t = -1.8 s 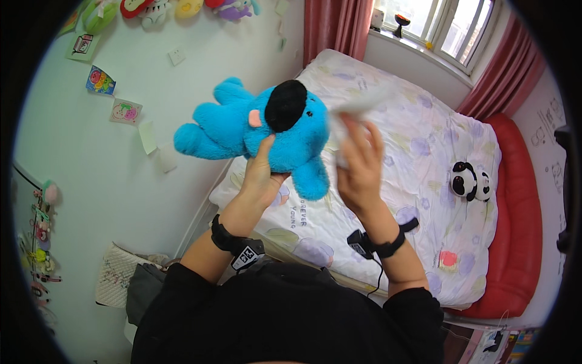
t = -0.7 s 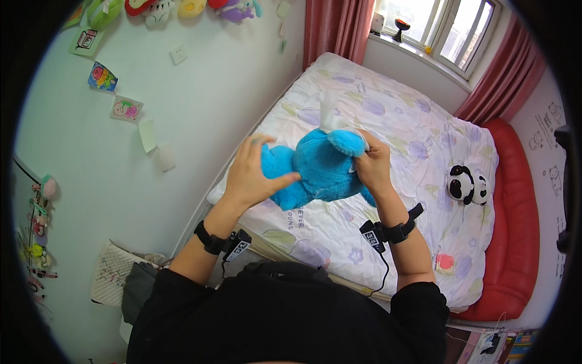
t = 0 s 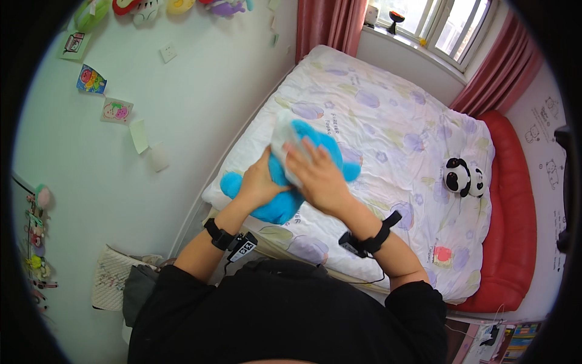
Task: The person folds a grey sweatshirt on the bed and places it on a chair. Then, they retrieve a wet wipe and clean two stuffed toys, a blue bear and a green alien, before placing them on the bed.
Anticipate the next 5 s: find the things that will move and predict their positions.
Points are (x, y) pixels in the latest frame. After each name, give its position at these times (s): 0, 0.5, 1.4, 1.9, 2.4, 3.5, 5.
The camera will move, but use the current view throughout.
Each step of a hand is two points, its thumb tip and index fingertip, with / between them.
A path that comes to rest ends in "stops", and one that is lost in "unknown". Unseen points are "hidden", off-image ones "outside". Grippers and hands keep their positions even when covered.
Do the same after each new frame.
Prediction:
blue plush bear: (291, 173) (297, 153) (269, 151) (296, 162) (285, 171) (381, 235) hidden
white wet wipe: (287, 141) (281, 141) (338, 233) (342, 228) (342, 237) hidden (127, 24)
left hand: (295, 182)/(275, 143) (280, 150)/(282, 148) (231, 156)/(260, 154) (251, 160)/(273, 163) (247, 175)/(266, 174) (250, 204)/(259, 204) (123, 133)/(123, 122)
right hand: (298, 183)/(285, 163) (300, 189)/(290, 168) (328, 200)/(316, 207) (340, 193)/(345, 184) (331, 204)/(329, 192) (393, 255)/(397, 251) (105, 16)/outside

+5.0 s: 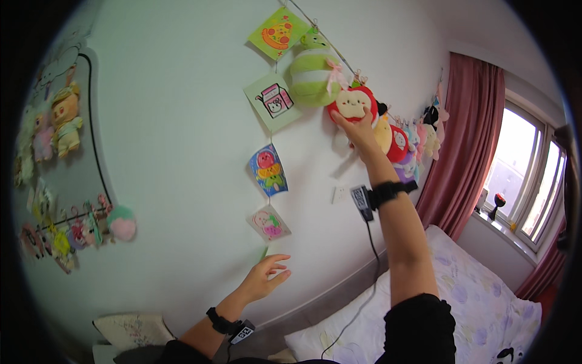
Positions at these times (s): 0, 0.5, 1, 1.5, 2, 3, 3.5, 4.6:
green alien plush with pink bow: (316, 71) (317, 96) (316, 232) (399, 320) outside outside hidden hidden
white wet wipe: (346, 147) (338, 148) (329, 289) (424, 347) (451, 362) outside hidden outside
left hand: (286, 273)/(287, 258) (277, 255)/(278, 242) (305, 248)/(300, 220) (382, 329)/(384, 300) outside/(407, 345) outside outside unknown
right hand: (333, 115)/(362, 110) (319, 122)/(344, 109) (323, 281)/(349, 243) (436, 341)/(435, 335) (469, 362)/(458, 358) outside unknown

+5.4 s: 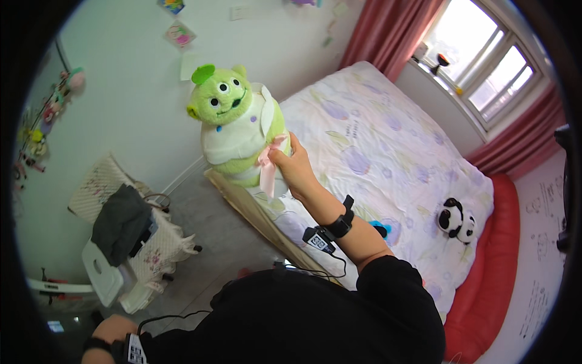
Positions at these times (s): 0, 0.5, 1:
green alien plush with pink bow: (238, 127) (258, 114) (247, 118)
right hand: (269, 153)/(271, 133) (283, 145)/(288, 127) (278, 157)/(284, 133)

